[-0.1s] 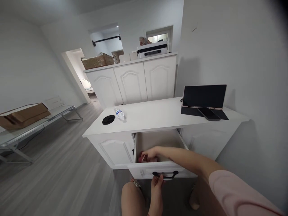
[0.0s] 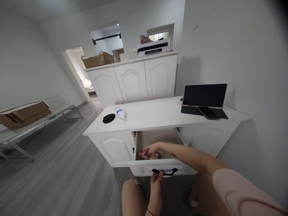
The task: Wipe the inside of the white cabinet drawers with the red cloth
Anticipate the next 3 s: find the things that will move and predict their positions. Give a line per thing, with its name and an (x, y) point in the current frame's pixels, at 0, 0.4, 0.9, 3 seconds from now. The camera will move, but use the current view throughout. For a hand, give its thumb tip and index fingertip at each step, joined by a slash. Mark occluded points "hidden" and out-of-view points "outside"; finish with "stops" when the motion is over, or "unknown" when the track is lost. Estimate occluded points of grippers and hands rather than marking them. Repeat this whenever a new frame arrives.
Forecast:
red patterned cloth: (147, 154) (146, 148) (142, 150) (138, 163)
white drawer with black handle: (163, 168) (162, 159) (163, 154) (162, 156)
left hand: (161, 171)/(160, 176) (160, 162)/(159, 167) (157, 156)/(158, 155) unknown
right hand: (150, 155)/(143, 153) (148, 150)/(139, 150) (143, 156)/(138, 157) (142, 158)/(140, 157)

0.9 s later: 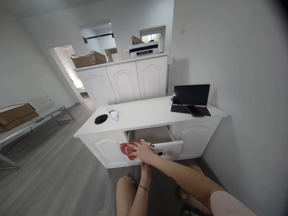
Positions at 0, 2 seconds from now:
red patterned cloth: (133, 149) (129, 162)

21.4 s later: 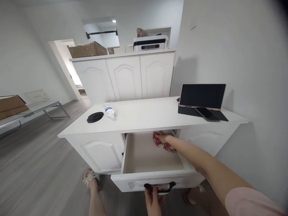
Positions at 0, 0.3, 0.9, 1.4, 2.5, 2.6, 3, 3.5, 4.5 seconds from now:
red patterned cloth: hidden (168, 154) (148, 164) (143, 151) (131, 171) (131, 170) (141, 169) (168, 166) (179, 180)
white drawer with black handle: (158, 181) (159, 182) (158, 182) (158, 182) hidden hidden (160, 175) (159, 172) (159, 172)

